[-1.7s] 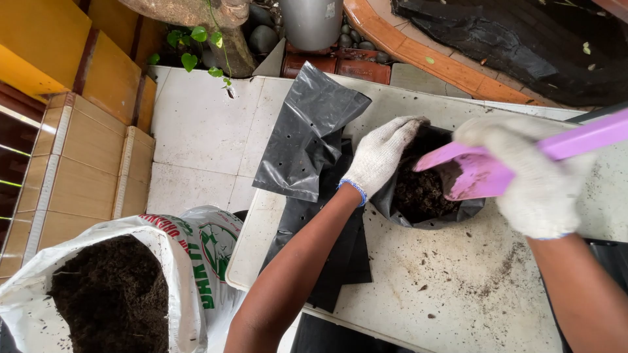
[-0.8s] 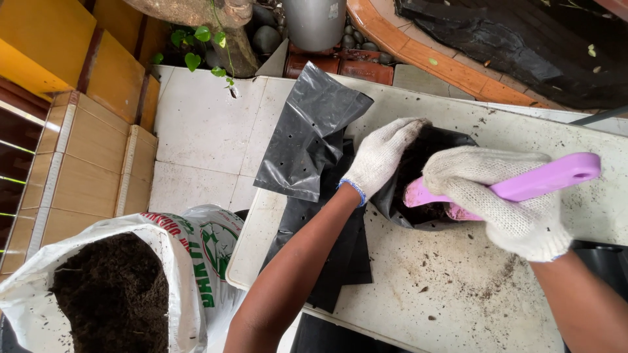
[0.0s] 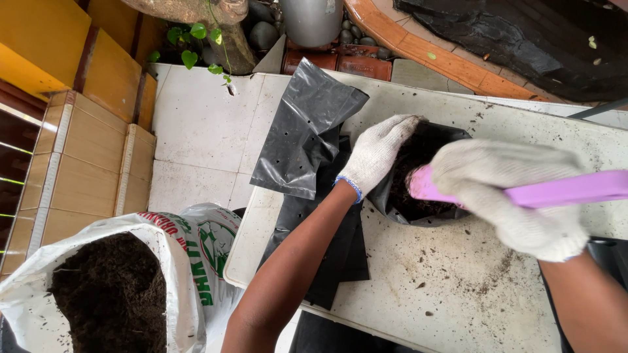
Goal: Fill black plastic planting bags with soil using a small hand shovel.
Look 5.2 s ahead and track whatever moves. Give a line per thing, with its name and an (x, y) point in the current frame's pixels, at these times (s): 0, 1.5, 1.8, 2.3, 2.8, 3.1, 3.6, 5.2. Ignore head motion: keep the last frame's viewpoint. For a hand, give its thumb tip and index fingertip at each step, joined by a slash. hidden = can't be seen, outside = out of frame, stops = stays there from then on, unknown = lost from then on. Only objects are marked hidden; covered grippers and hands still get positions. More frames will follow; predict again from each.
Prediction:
pink plastic hand scoop: (491, 188) (506, 159) (491, 160) (502, 161) (501, 148) (473, 168) (490, 175) (470, 156)
right hand: (442, 184)/(433, 181) (484, 144)/(475, 132) (453, 143)/(438, 141) (460, 142)/(454, 135) (483, 130)/(481, 127) (432, 153)/(416, 156) (448, 152)/(428, 163) (476, 182)/(491, 176)

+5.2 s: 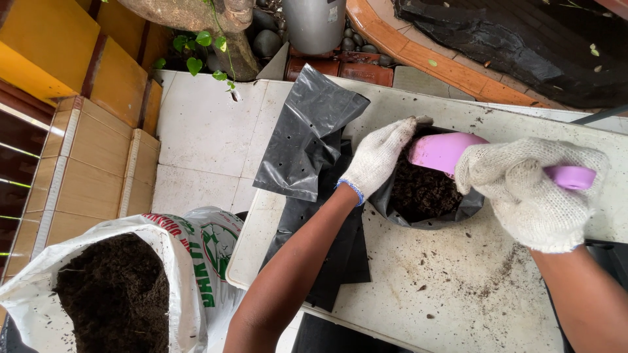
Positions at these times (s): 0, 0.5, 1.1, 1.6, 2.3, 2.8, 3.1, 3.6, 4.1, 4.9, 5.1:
pink plastic hand scoop: (471, 160) (452, 171) (462, 180) (484, 168) (484, 168) (485, 169) (472, 172) (468, 170) (463, 178) (479, 170) (464, 173)
left hand: (410, 125)/(429, 119) (411, 125)/(428, 118) (407, 123)/(425, 117) (420, 115)/(422, 112) (422, 115)/(422, 113) (422, 116)/(424, 114) (415, 120)/(423, 115) (407, 125)/(426, 120) stops
right hand: (477, 186)/(492, 180) (457, 190)/(440, 199) (469, 197)/(451, 211) (531, 184)/(522, 206) (532, 171)/(520, 199) (550, 161)/(532, 193) (546, 164)/(527, 198) (525, 177)/(510, 197) (560, 194)/(542, 188) (526, 184)/(568, 194) (512, 165)/(488, 201)

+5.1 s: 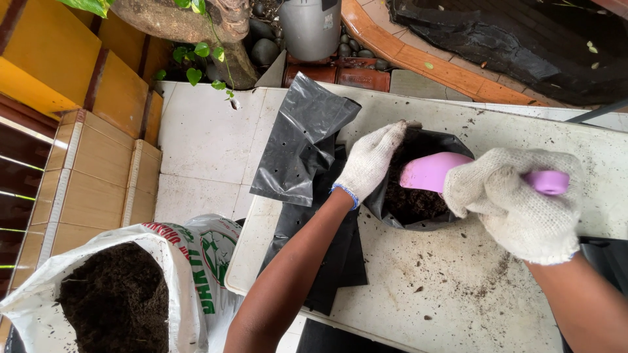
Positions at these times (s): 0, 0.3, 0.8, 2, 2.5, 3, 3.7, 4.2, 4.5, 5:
pink plastic hand scoop: (455, 175) (484, 168) (495, 158) (500, 169) (497, 180) (484, 196) (454, 209) (489, 172) (494, 173) (479, 176)
left hand: (398, 130)/(414, 125) (411, 123)/(410, 121) (406, 130)/(414, 129) (404, 130)/(413, 130) (403, 129)/(411, 128) (400, 131)/(407, 125) (400, 130)/(407, 124) (400, 129)/(408, 125) (399, 124)/(402, 123) (396, 126)/(399, 122)
right hand: (500, 166)/(480, 202) (514, 148)/(534, 187) (574, 107)/(568, 145) (495, 139)/(484, 141) (501, 155)/(473, 148) (462, 187)/(439, 189) (410, 213)/(399, 217) (458, 141)/(457, 149) (518, 120)/(527, 140) (489, 134)/(500, 139)

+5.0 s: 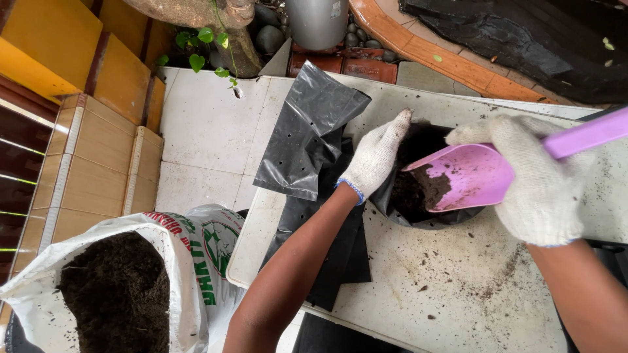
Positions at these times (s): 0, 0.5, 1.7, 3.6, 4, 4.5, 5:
pink plastic hand scoop: (491, 172) (500, 164) (531, 161) (519, 159) (503, 176) (538, 172) (529, 187)
open black planting bag with soil: (429, 182) (426, 179) (430, 180) (437, 182) (439, 183) (449, 204) (453, 235)
left hand: (406, 118)/(408, 114) (407, 115)/(415, 117) (419, 125)/(427, 123) (420, 131)/(433, 126) (417, 129)/(432, 121) (422, 130)/(399, 163) (414, 159)/(416, 170)
right hand: (504, 128)/(514, 133) (496, 124)/(500, 123) (538, 147)/(517, 139) (511, 130)/(518, 157) (462, 151)/(440, 169) (610, 114)/(587, 150) (481, 168)/(468, 163)

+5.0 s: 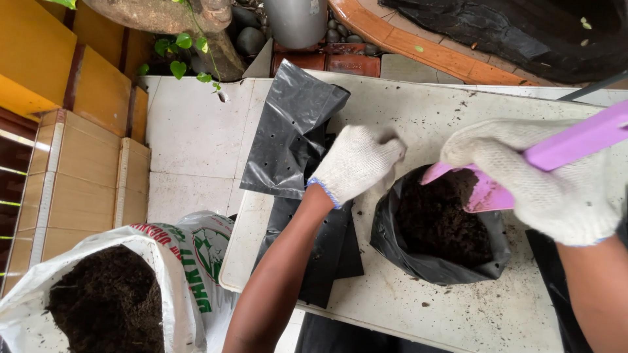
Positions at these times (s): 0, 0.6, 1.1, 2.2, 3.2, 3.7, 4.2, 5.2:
pink plastic hand scoop: (510, 172) (516, 180) (501, 159) (464, 125) (470, 132) (466, 143) (462, 151) (463, 150)
open black planting bag with soil: (441, 224) (441, 222) (428, 177) (423, 181) (432, 182) (435, 184) (430, 184) (426, 183)
left hand: (398, 151)/(401, 162) (425, 157)/(440, 156) (395, 128)/(412, 117) (398, 127)/(411, 118) (402, 130)/(416, 117) (397, 135)/(417, 118) (399, 134)/(418, 119) (390, 126)/(396, 129)
right hand: (463, 156)/(451, 151) (481, 149)/(440, 163) (456, 141)/(436, 146) (432, 100)/(416, 125) (434, 121)/(423, 129) (422, 147)/(430, 170) (423, 149)/(411, 165) (428, 139)/(418, 159)

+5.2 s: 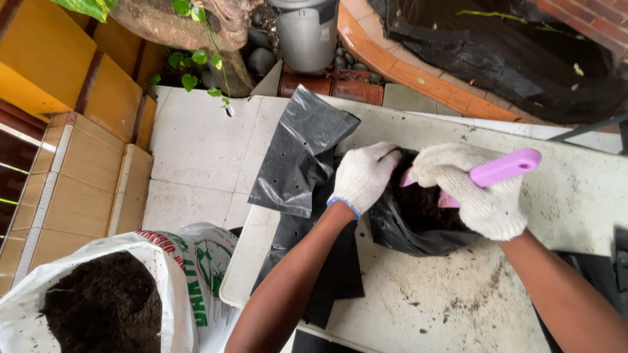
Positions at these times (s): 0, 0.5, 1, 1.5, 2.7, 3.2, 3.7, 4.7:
pink plastic hand scoop: (463, 178) (480, 174) (497, 184) (488, 186) (467, 182) (462, 187) (455, 188) (461, 184)
left hand: (395, 151)/(399, 154) (402, 152)/(415, 146) (409, 150)/(419, 144) (403, 142)/(415, 141) (412, 138)/(413, 137) (405, 147)/(417, 146) (408, 149)/(417, 146) (409, 150)/(417, 148)
right hand: (431, 166)/(421, 184) (454, 162)/(439, 173) (487, 174)/(480, 169) (507, 147)/(502, 160) (519, 181)/(506, 188) (492, 154)/(523, 205) (500, 169)/(461, 187) (527, 197)/(501, 179)

